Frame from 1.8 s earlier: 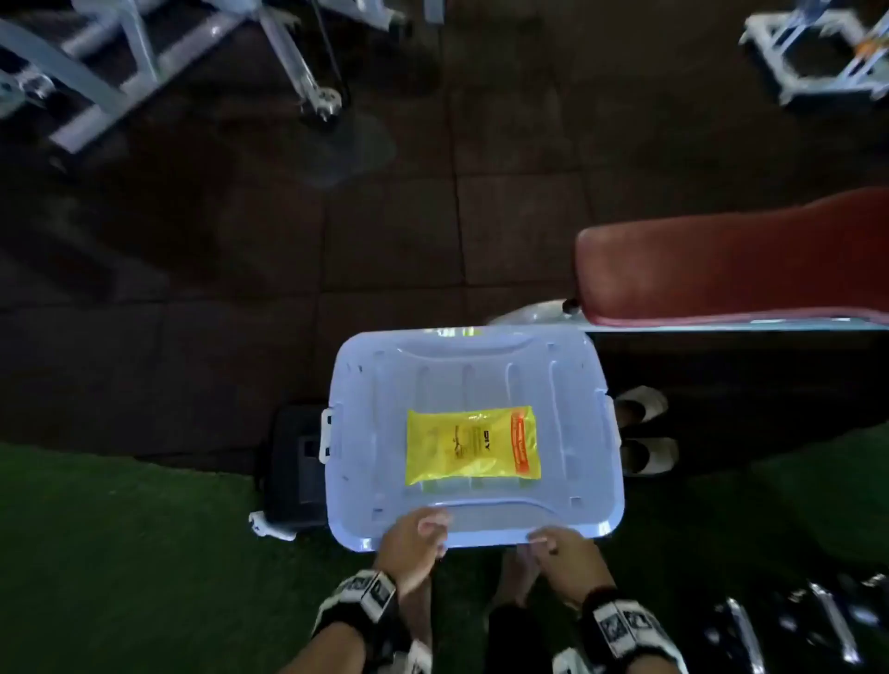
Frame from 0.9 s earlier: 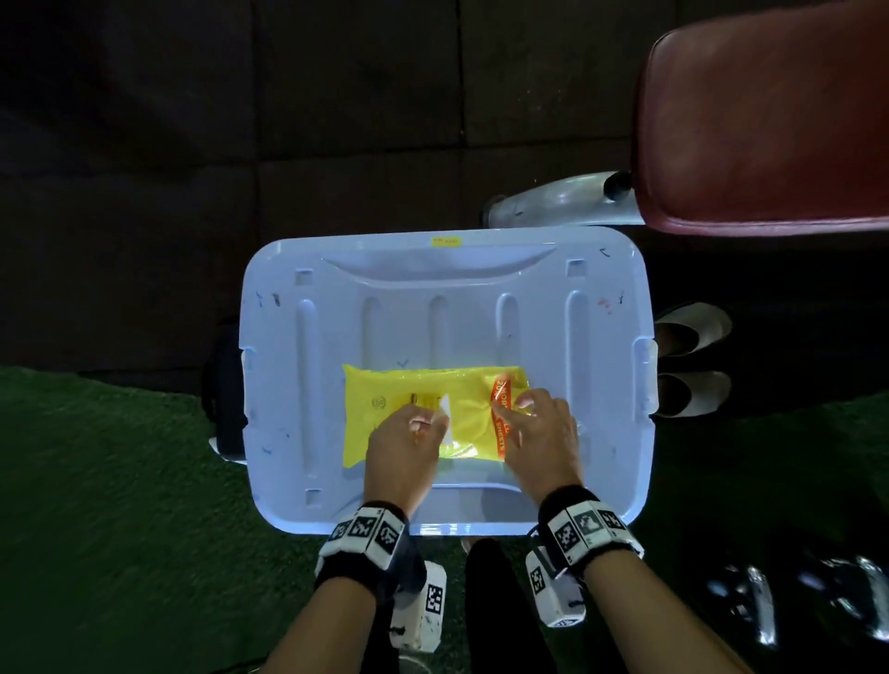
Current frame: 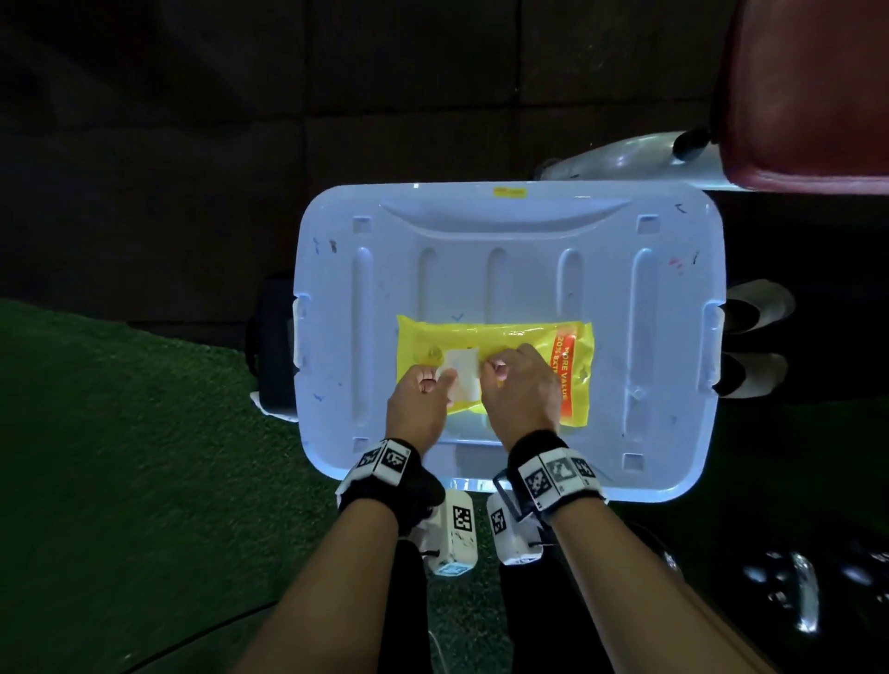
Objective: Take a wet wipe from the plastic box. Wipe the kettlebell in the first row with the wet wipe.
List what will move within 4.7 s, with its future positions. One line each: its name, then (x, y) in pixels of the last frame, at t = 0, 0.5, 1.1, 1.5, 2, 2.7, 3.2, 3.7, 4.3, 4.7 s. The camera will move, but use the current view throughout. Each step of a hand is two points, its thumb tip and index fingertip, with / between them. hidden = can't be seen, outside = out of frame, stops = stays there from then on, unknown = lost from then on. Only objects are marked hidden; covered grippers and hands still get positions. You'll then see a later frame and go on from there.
yellow wet wipe pack: (495, 371) (495, 368) (494, 365) (492, 367) (488, 362) (530, 369) hidden hidden hidden hidden
white wet wipe: hidden hidden (548, 381) (554, 375) (604, 428) outside (707, 665) (687, 614) (675, 622) (670, 626)
left hand: (455, 366)/(450, 376) (450, 369)/(446, 377) (449, 369)/(446, 376) (488, 371)/(488, 351) (518, 427)/(521, 357) (618, 595)/(631, 560) (638, 570)/(648, 544) (644, 580)/(656, 549) stops
right hand: (487, 367)/(484, 369) (490, 366)/(493, 370) (625, 378)/(621, 382) (538, 396)/(540, 370) (602, 439)/(607, 420) outside (707, 669)/outside (685, 632)/(697, 621) (677, 632)/(674, 620) (676, 633)/(683, 627)

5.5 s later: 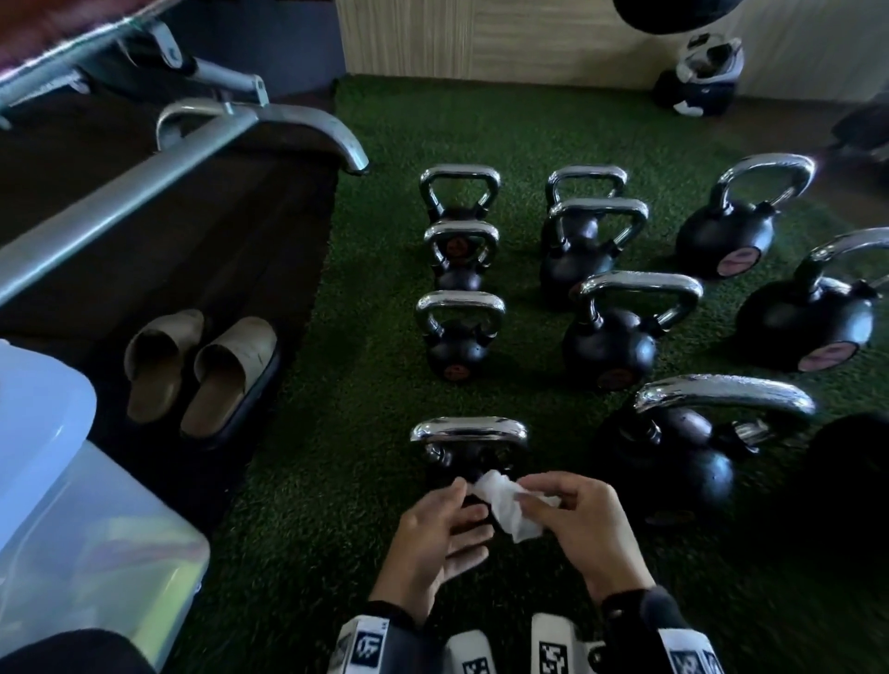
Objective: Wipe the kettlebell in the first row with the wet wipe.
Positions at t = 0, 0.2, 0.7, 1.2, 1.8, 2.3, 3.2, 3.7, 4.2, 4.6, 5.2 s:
white wet wipe: (508, 503) (497, 509) (432, 471) (458, 423) (423, 426) (428, 457) (474, 406) (469, 429) (449, 479) (441, 504) (431, 435)
small black kettlebell with chrome handle: (468, 456) (468, 456) (468, 456) (484, 460) (471, 460) (479, 462) (476, 462) (480, 467) (479, 465) (477, 466) (470, 474)
left hand: (468, 485)/(475, 491) (480, 479)/(505, 484) (416, 451)/(419, 449) (448, 423)/(452, 399) (409, 423)/(407, 409) (430, 464)/(416, 448) (484, 400)/(488, 395) (469, 422)/(475, 421) (452, 476)/(457, 459) (449, 500)/(452, 487) (416, 436)/(420, 419)
right hand: (518, 501)/(520, 492) (502, 509)/(511, 496) (529, 450)/(534, 451) (477, 466)/(488, 452) (479, 467)/(490, 456) (485, 474)/(502, 469) (462, 473)/(485, 450) (463, 475)/(480, 452) (468, 477)/(480, 454) (464, 477)/(484, 451) (473, 435)/(473, 412)

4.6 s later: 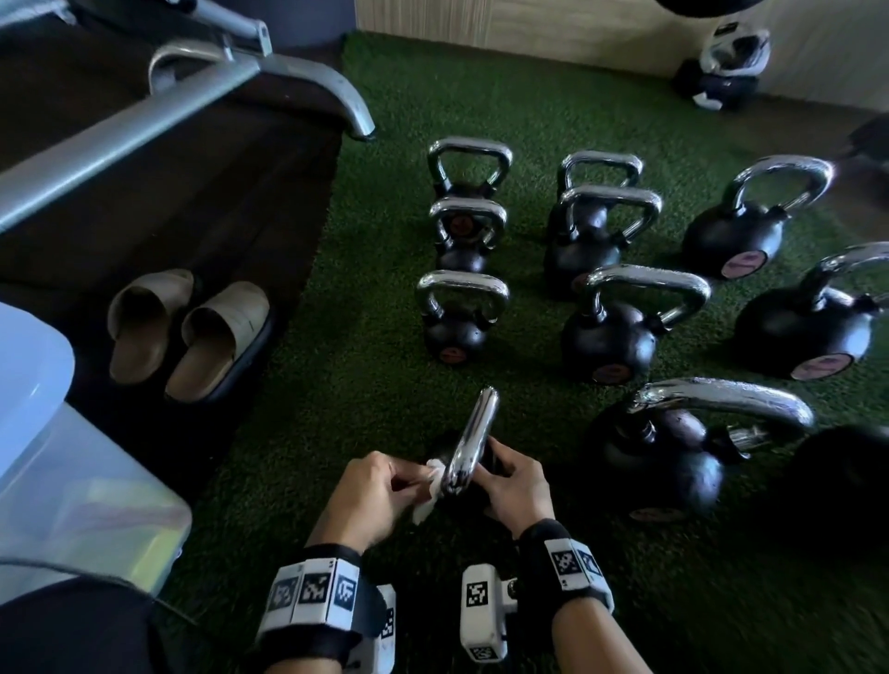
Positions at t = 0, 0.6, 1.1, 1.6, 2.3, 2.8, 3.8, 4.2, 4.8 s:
white wet wipe: (431, 488) (426, 419) (467, 423) (494, 434) (492, 407) (483, 420) (473, 463) (470, 480) (489, 433)
left hand: (438, 485)/(443, 472) (410, 419)/(416, 402) (413, 430)/(430, 406) (484, 510)/(458, 426) (485, 505)/(458, 422) (486, 502)/(463, 429) (476, 507)/(471, 425) stops
right hand: (455, 462)/(476, 437) (470, 423)/(471, 399) (483, 421)/(482, 407) (497, 420)/(497, 414) (496, 401)/(492, 389) (485, 413)/(480, 399) (460, 459)/(445, 461) (456, 468)/(442, 461) (474, 444)/(492, 433)

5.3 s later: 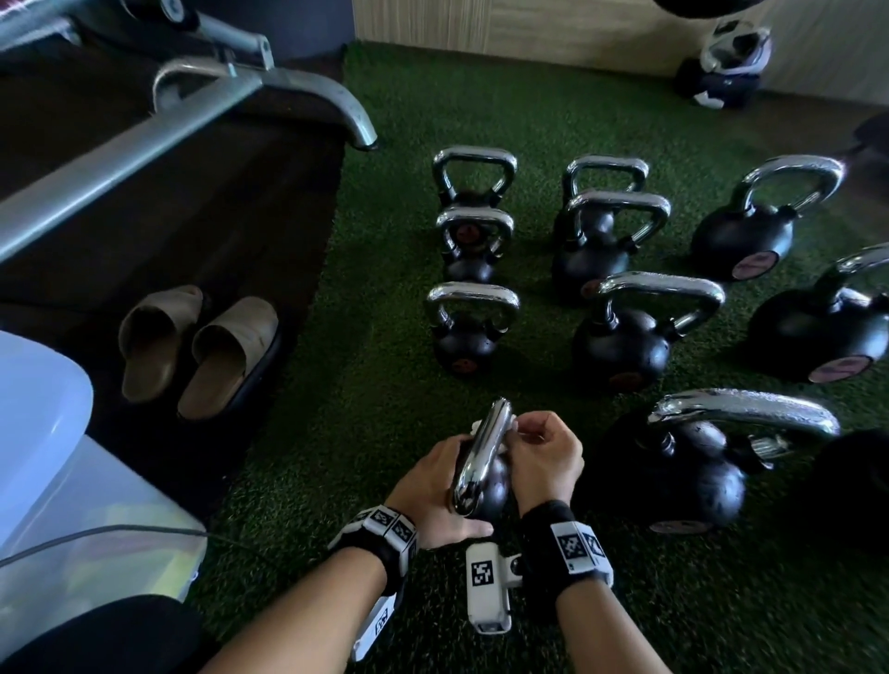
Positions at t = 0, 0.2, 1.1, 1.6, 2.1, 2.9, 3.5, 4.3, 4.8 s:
white wet wipe: (495, 425) (488, 422) (517, 414) (508, 459) (549, 412) (508, 262) (486, 269) (493, 284) (522, 319)
small black kettlebell with chrome handle: (482, 468) (484, 467) (491, 460) (462, 469) (456, 467) (456, 467) hidden hidden hidden
small black kettlebell with chrome handle: (469, 329) (469, 329) (469, 329) (469, 329) (469, 329) (469, 329) (473, 319) (464, 304) (471, 293)
left hand: (492, 531)/(480, 439) (493, 530)/(481, 442) (501, 492)/(473, 480) (437, 464)/(433, 423) (397, 452)/(428, 417) (400, 324)/(401, 315) (468, 346)/(476, 310) (472, 340)/(469, 311) (474, 340)/(470, 317)
right hand: (507, 422)/(516, 430) (507, 416)/(514, 425) (514, 410)/(490, 399) (514, 457)/(507, 446) (551, 411)/(532, 406) (516, 262)/(496, 257) (485, 273)/(471, 255) (497, 290)/(487, 276) (520, 319)/(521, 308)

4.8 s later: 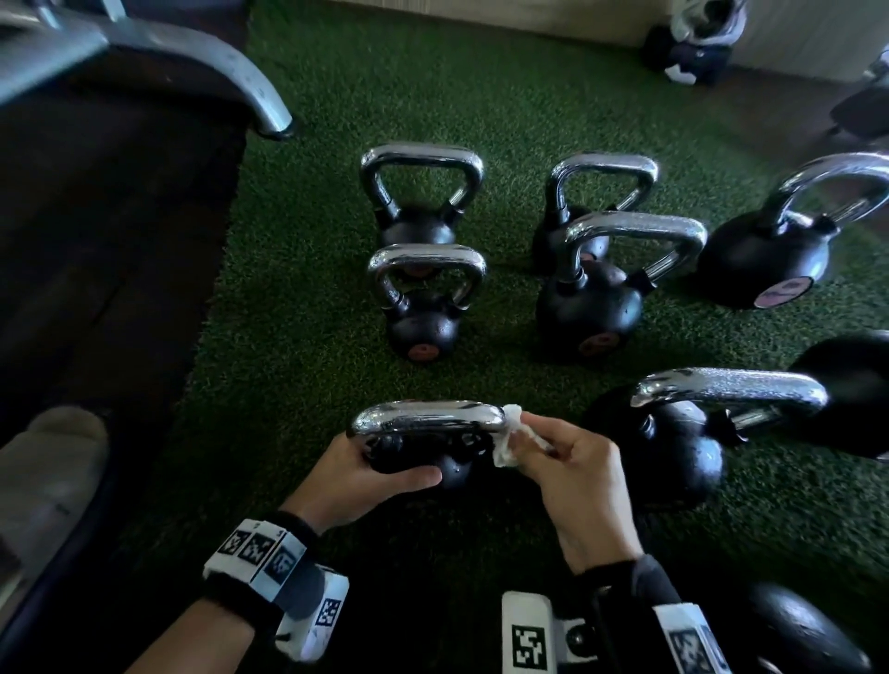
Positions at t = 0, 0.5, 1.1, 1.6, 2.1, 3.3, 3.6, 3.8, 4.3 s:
white wet wipe: (511, 435) (480, 467) (431, 440) (434, 404) (356, 416) (403, 387) (431, 366) (425, 395) (426, 460)
small black kettlebell with chrome handle: (428, 445) (442, 471) (442, 471) (454, 450) (437, 450) (420, 433) (433, 430) (430, 437) (442, 430)
left hand: (437, 476)/(429, 421) (378, 478)/(381, 492) (414, 436)/(435, 417) (424, 420)/(442, 385) (341, 433)/(345, 404) (419, 380)/(414, 367) (430, 366)/(433, 351) (415, 402)/(422, 382) (410, 475)/(416, 440)
right hand: (508, 434)/(509, 416) (488, 483)/(488, 448) (444, 455)/(472, 423) (447, 454)/(460, 438) (449, 456)/(460, 444) (421, 452)/(435, 401) (430, 448)/(445, 404) (426, 452)/(441, 408) (428, 450)/(438, 412)

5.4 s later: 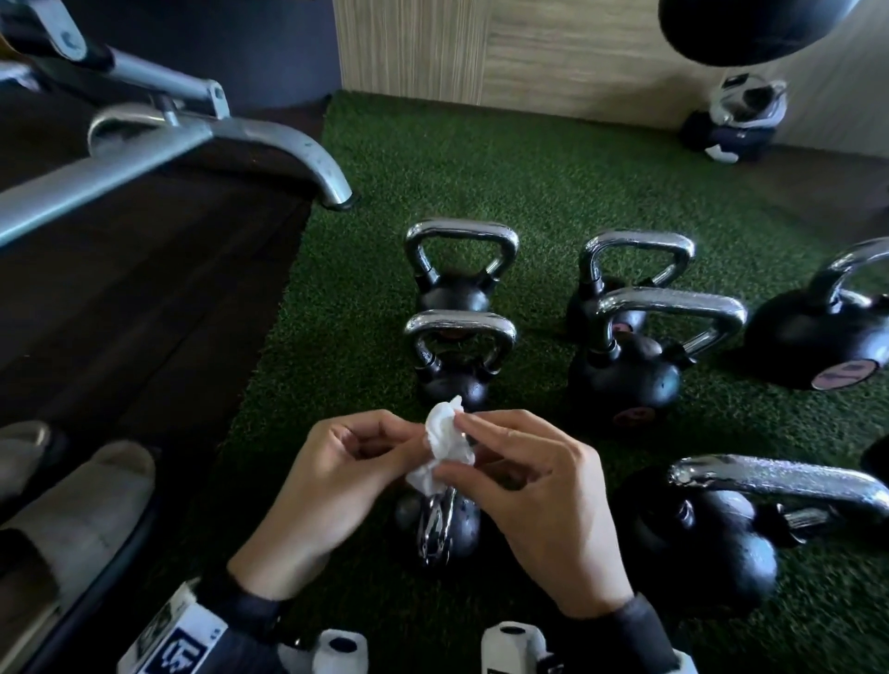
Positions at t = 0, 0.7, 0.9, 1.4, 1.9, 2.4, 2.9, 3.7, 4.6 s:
white wet wipe: (443, 445) (469, 459) (471, 437) (470, 419) (449, 446) (434, 524) (435, 538) (453, 466) (465, 449)
small black kettlebell with chrome handle: (439, 517) (446, 501) (446, 498) (445, 488) (439, 480) (430, 468) (431, 487) (437, 497) (439, 498)
left hand: (433, 447)/(438, 454) (478, 577)/(451, 449) (476, 566)/(448, 449) (469, 557)/(449, 443) (465, 548)/(454, 449) (460, 548)/(452, 453) (454, 566)/(449, 451) (455, 569)/(460, 449) (453, 562)/(452, 449)
right hand: (441, 474)/(456, 422) (464, 456)/(466, 441) (468, 432)/(470, 417) (477, 424)/(468, 407) (452, 452)/(450, 432) (429, 526)/(437, 506) (432, 512)/(415, 507) (435, 487)/(465, 473) (465, 445)/(482, 446)

